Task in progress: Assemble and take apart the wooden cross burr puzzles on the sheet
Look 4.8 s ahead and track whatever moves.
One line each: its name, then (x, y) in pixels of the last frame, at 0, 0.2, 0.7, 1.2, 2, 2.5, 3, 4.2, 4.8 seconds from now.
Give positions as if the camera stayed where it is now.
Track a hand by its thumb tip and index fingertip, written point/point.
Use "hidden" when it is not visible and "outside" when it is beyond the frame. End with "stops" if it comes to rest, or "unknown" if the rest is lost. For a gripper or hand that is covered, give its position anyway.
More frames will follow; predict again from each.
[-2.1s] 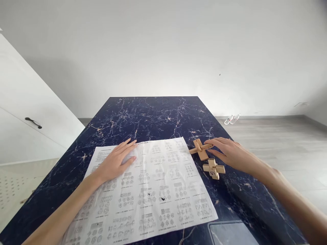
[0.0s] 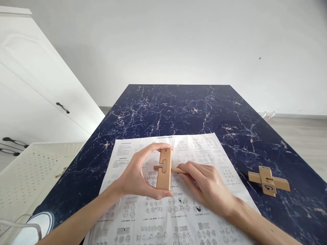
flat wooden puzzle piece with T-shaped notch: (165, 170) (146, 150) (152, 149) (151, 149) (150, 144) stops
flat wooden puzzle piece with closed oval slot: (163, 166) (166, 167) (169, 162) (173, 156) (167, 173) (166, 172) (165, 168) (133, 157) (138, 155)
flat wooden puzzle piece with side notch: (173, 170) (170, 169) (173, 164) (177, 158) (173, 172) (173, 171) (176, 168) (170, 154) (157, 148)
left hand: (173, 198)/(172, 148) (157, 170)/(151, 130) (160, 157)/(155, 137) (159, 154)/(160, 132) (174, 190)/(180, 154) (171, 189)/(176, 152) (170, 188)/(174, 151) (146, 168)/(140, 137) (153, 165)/(147, 140)
right hand: (182, 172)/(177, 174) (182, 173)/(177, 175) (183, 169)/(181, 172) (184, 160)/(186, 171) (180, 174)/(179, 180) (182, 172)/(183, 179) (183, 169)/(187, 180) (178, 150)/(184, 158) (161, 154)/(162, 150)

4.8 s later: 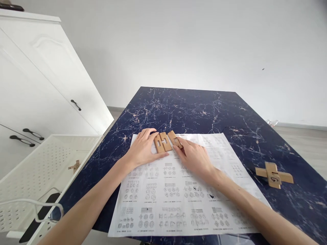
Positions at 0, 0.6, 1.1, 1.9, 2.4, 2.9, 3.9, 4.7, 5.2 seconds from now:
flat wooden puzzle piece with T-shaped notch: (166, 142) (173, 145) (154, 147) (151, 133) (149, 142) (150, 140) (145, 139) stops
flat wooden puzzle piece with closed oval slot: (159, 144) (168, 146) (150, 150) (148, 136) (144, 146) (146, 144) (138, 141) stops
flat wooden puzzle piece with side notch: (174, 140) (176, 144) (158, 146) (154, 132) (152, 142) (153, 139) (151, 136) stops
pale notched wooden block marked 3: (273, 176) (273, 176) (273, 176) (273, 176) (273, 176) (273, 176) (266, 163) (187, 159) (189, 162)
pale notched wooden block: hidden hidden hidden hidden hidden hidden (261, 158) (183, 155) (183, 158)
pale notched wooden block: (276, 175) (276, 175) (276, 175) (276, 175) (276, 175) (276, 175) (257, 164) (184, 162) (184, 166)
left hand: (169, 155)/(163, 134) (182, 154)/(177, 134) (161, 152)/(159, 139) (158, 137)/(156, 127) (157, 147)/(152, 133) (157, 145)/(153, 132) (177, 155)/(178, 141) (187, 175)/(186, 147) (189, 177)/(189, 156)
right hand: (176, 146)/(176, 144) (222, 196)/(210, 186) (231, 203)/(218, 194) (234, 202)/(224, 197) (233, 202)/(224, 196) (238, 202)/(230, 194) (265, 166)/(266, 162) (192, 162)/(191, 161) (195, 167)/(194, 164)

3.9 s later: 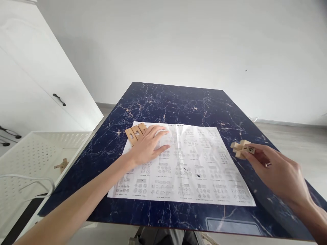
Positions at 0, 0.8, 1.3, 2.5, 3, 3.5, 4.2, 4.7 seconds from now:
pale notched wooden block marked 3: (246, 150) (180, 150) (181, 152) (185, 150) (190, 151) (190, 155) (182, 163) (187, 155)
pale notched wooden block: (242, 146) (177, 146) (177, 147) (179, 147) (181, 146) (180, 143) (188, 147) (192, 140)
pale notched wooden block: (239, 151) (178, 152) (178, 155) (181, 154) (183, 157) (182, 153) (182, 156) (187, 147)
left hand: (170, 147)/(171, 134) (180, 163)/(179, 139) (182, 164)/(181, 146) (186, 167)/(185, 141) (188, 166)/(187, 146) (186, 163)/(188, 149) (190, 152)/(190, 148) (180, 141)/(179, 140)
right hand: (245, 151)/(246, 149) (185, 151)/(183, 151) (187, 156)/(186, 153) (190, 153)/(190, 153) (194, 155)/(190, 153) (194, 157)/(189, 156) (190, 149)/(186, 143) (193, 142)/(194, 141)

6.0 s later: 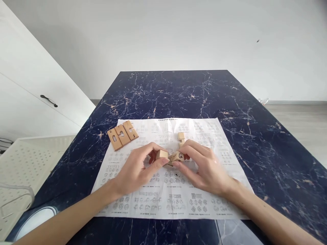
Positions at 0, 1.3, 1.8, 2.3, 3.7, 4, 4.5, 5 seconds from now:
flat wooden puzzle piece with closed oval slot: (114, 139) (114, 139) (114, 139) (114, 139) (114, 139) (122, 132) (120, 135) (107, 134)
pale notched wooden block marked 3: (177, 158) (189, 143) (163, 156) (162, 160) (139, 122) (140, 122) (140, 122) (141, 126)
pale notched wooden block: (181, 139) (181, 142) (168, 154) (169, 158) (145, 120) (144, 120) (144, 120) (146, 123)
pale notched wooden block: (162, 157) (157, 160) (157, 162) (156, 163) (134, 125) (136, 123) (136, 123) (136, 130)
left hand: (169, 159)/(164, 164) (159, 148)/(158, 147) (173, 177)/(168, 136) (172, 167)/(172, 150) (148, 129)/(148, 120) (142, 139)/(134, 112) (139, 140)/(129, 120) (150, 132)/(146, 117)
right hand: (175, 162)/(178, 162) (188, 136)/(188, 137) (176, 161)/(167, 151) (178, 154)/(170, 150) (178, 154)/(171, 154) (177, 154)/(170, 153) stops

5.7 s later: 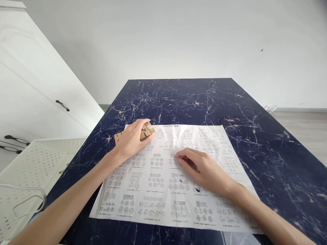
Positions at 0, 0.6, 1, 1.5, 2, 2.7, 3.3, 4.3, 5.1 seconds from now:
flat wooden puzzle piece with T-shaped notch: hidden hidden (131, 136) (127, 141) (128, 143) (145, 160) (187, 157) (183, 158) (183, 158)
flat wooden puzzle piece with closed oval slot: (117, 137) (117, 137) (119, 141) (121, 146) (122, 147) (136, 165) (176, 154) (173, 151) (171, 149)
flat wooden puzzle piece with side notch: hidden hidden (137, 133) (134, 138) (135, 139) (152, 156) (196, 157) (193, 152) (186, 150)
left hand: (154, 134)/(151, 122) (153, 135)/(149, 123) (146, 139)/(138, 116) (138, 149)/(128, 128) (141, 148)/(130, 130) (158, 175)/(151, 142) (185, 178)/(182, 138) (183, 170)/(180, 139) (185, 174)/(178, 132)
right hand: (180, 160)/(174, 162) (181, 161)/(175, 161) (181, 161)/(176, 162) (181, 161)/(176, 162) (182, 162)/(177, 163) (185, 156)/(180, 156) (196, 144)/(195, 143) (190, 155)/(191, 143) (189, 149)/(200, 167)

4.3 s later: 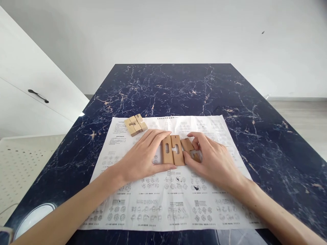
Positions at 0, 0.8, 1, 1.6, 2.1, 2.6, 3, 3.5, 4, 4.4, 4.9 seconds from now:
flat wooden puzzle piece with closed oval slot: (167, 150) (165, 152) (168, 158) (178, 166) (182, 157) (185, 164) (172, 141) (181, 153) (182, 151) (179, 144) (174, 147)
flat wooden puzzle piece with side notch: (190, 148) (183, 148) (186, 156) (191, 162) (189, 159) (184, 158) (178, 146) (175, 149) (178, 150) (177, 147) (177, 154)
left hand: (179, 170)/(175, 134) (182, 178)/(173, 128) (184, 188)/(177, 132) (187, 202)/(181, 136) (184, 195)/(180, 137) (189, 211)/(186, 145) (171, 167)/(171, 124) (183, 187)/(179, 131) (178, 185)/(177, 128) (172, 171)/(176, 126) (167, 144)/(189, 140)
right hand: (186, 151)/(188, 138) (186, 148)/(198, 167) (186, 155)/(196, 173) (191, 159)/(192, 174) (188, 155)/(190, 172) (188, 157)/(181, 171) (191, 148)/(201, 172) (187, 154)/(185, 170) (191, 158)/(190, 172) (189, 154)/(175, 163) (181, 163)/(168, 160)

